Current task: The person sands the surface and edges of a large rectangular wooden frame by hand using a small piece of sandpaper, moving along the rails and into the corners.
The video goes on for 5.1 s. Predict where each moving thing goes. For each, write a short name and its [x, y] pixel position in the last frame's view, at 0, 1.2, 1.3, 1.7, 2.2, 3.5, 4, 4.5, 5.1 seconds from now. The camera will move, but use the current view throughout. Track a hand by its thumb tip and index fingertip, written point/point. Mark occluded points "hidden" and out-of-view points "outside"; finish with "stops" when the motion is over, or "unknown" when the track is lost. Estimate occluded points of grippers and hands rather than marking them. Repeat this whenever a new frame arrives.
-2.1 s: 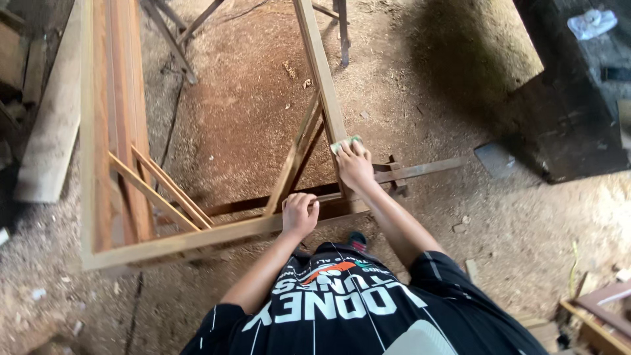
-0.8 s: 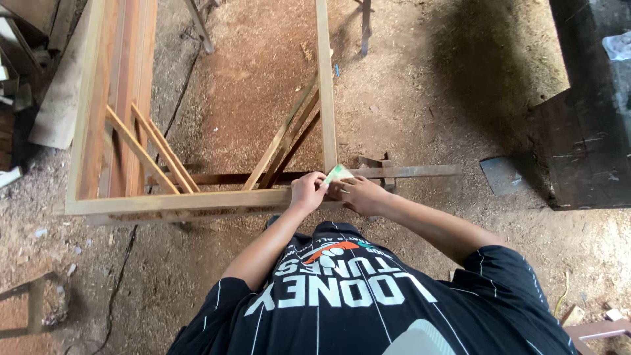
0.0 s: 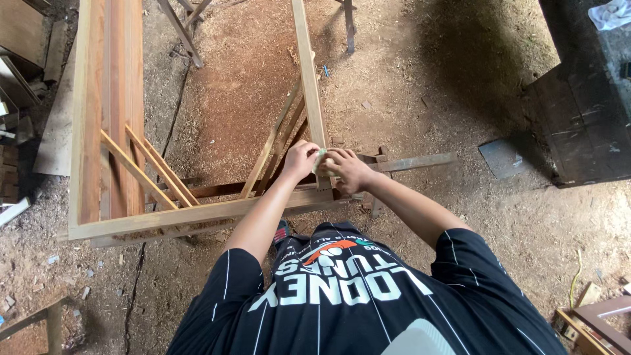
small folded piece of greenish sandpaper: [320, 158] [319, 163] [318, 162] [320, 173] [323, 163] [326, 160] [317, 167] [317, 154] [317, 124]
left hand: [318, 153]/[318, 150] [295, 175]/[296, 174] [295, 176]/[296, 176] [295, 179]/[296, 177] [297, 180]/[298, 180] [296, 177]/[294, 180] [295, 177]/[294, 179] [283, 178]/[266, 173] [293, 176]/[272, 182]
right hand: [337, 183]/[322, 164] [326, 179]/[322, 178] [326, 173]/[324, 176] [328, 185]/[321, 183] [328, 170]/[323, 172] [341, 164]/[323, 164] [337, 178]/[320, 178] [339, 163]/[319, 161] [333, 133]/[317, 139]

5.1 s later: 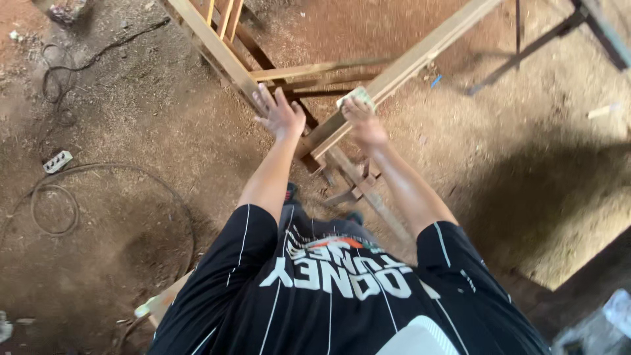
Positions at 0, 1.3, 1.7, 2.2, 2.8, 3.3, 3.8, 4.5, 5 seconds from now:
small folded piece of greenish sandpaper: [356, 99] [327, 123] [322, 128] [358, 102] [346, 107] [344, 111] [355, 104] [355, 96] [344, 96]
left hand: [294, 107]/[277, 90] [292, 105]/[275, 92] [299, 106]/[278, 92] [304, 106]/[282, 92] [300, 103]/[277, 95] [297, 104]/[280, 96] [291, 106]/[280, 101] [295, 130]/[273, 137] [297, 127]/[271, 131]
right hand: [356, 119]/[342, 107] [338, 136]/[316, 128] [328, 145]/[311, 134] [368, 117]/[351, 115] [350, 121]/[350, 118] [344, 133]/[329, 124] [351, 123]/[337, 118] [355, 112]/[344, 115] [350, 117]/[337, 116]

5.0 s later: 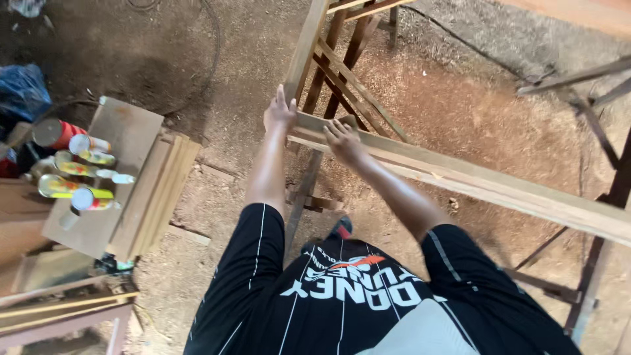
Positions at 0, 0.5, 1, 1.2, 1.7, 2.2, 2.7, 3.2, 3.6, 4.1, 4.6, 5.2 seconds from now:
small folded piece of greenish sandpaper: [346, 123] [353, 135] [351, 122] [325, 117] [315, 113] [314, 113] [336, 121] [342, 124] [329, 121] [339, 120] [350, 125] [352, 126]
left hand: [296, 101]/[280, 83] [289, 113]/[276, 109] [287, 112]/[276, 107] [286, 112]/[275, 104] [278, 114]/[275, 108] [278, 137]/[266, 138] [287, 141]/[273, 135] [295, 145]/[276, 135] [305, 116]/[282, 104] [313, 110]/[283, 91] [320, 119]/[283, 92] [329, 104]/[317, 91]
right hand: [332, 139]/[327, 129] [338, 146]/[331, 136] [337, 145]/[330, 131] [313, 135]/[308, 121] [307, 134]/[302, 124] [309, 138]/[303, 130] [328, 139]/[321, 133] [336, 147]/[327, 139] [323, 139]/[312, 131] [333, 137]/[324, 127] [339, 141]/[330, 132] [347, 147]/[336, 135]

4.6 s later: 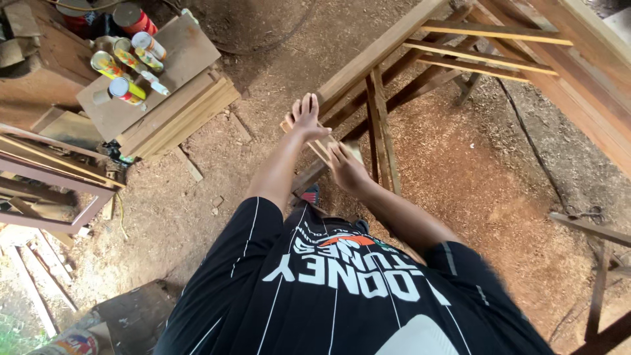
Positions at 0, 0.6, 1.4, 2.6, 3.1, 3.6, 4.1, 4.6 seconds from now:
small folded piece of greenish sandpaper: [352, 153] [355, 155] [385, 191] [395, 200] [391, 201] [388, 194] [376, 186] [375, 186]
left hand: [331, 132]/[312, 91] [344, 124]/[342, 107] [343, 125]/[341, 118] [340, 127]/[339, 123] [337, 127]/[337, 126] [337, 126]/[337, 129] stops
right hand: [334, 162]/[332, 149] [340, 170]/[336, 154] [367, 202]/[366, 190] [375, 212]/[374, 198] [371, 210]/[369, 199] [367, 208]/[367, 198] [358, 198]/[357, 183] [361, 194]/[360, 179]

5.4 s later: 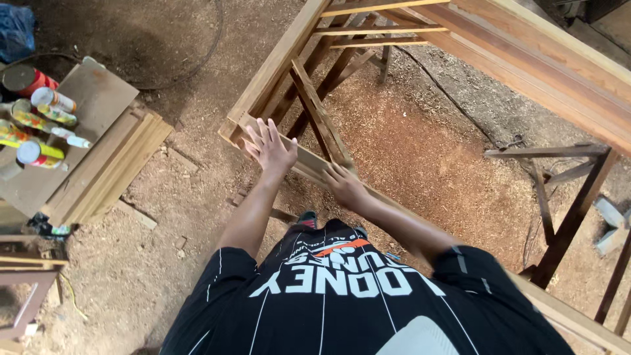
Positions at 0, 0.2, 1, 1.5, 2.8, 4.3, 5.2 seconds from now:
small folded piece of greenish sandpaper: [344, 169] [334, 159] [363, 179] [375, 185] [365, 175] [382, 188] [404, 207]
left hand: [294, 141]/[268, 119] [301, 149]/[274, 129] [321, 165]/[282, 138] [326, 165]/[302, 144] [345, 183]/[311, 152] [355, 184]/[315, 152] [357, 189]/[314, 157]
right hand: [331, 182]/[326, 169] [325, 174]/[319, 159] [353, 193]/[344, 184] [362, 201]/[354, 190] [355, 192]/[348, 179] [374, 201]/[366, 188] [389, 220]/[384, 207]

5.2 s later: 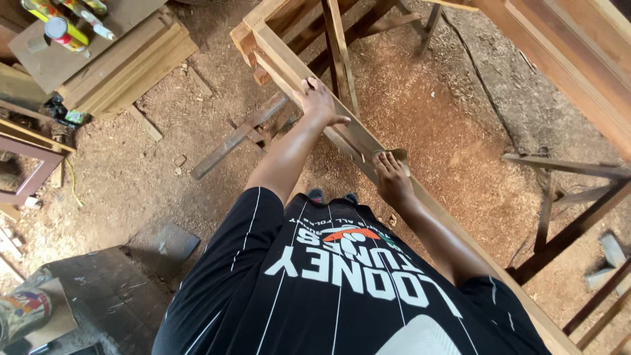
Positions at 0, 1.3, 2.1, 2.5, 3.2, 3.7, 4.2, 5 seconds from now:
small folded piece of greenish sandpaper: [396, 158] [406, 156] [422, 178] [412, 164] [432, 186] [430, 182] [432, 179] [447, 207]
left hand: [352, 122]/[318, 79] [373, 145]/[345, 103] [381, 152]/[348, 106] [403, 164]/[367, 120] [398, 167]/[370, 120] [397, 165]/[366, 126] [395, 164]/[369, 121] [386, 160]/[365, 120]
right hand: [377, 167]/[376, 153] [387, 162]/[388, 148] [405, 185]/[402, 172] [397, 166]/[394, 152] [417, 194]/[413, 180] [415, 197]/[413, 182] [417, 190]/[417, 177] [430, 215]/[431, 200]

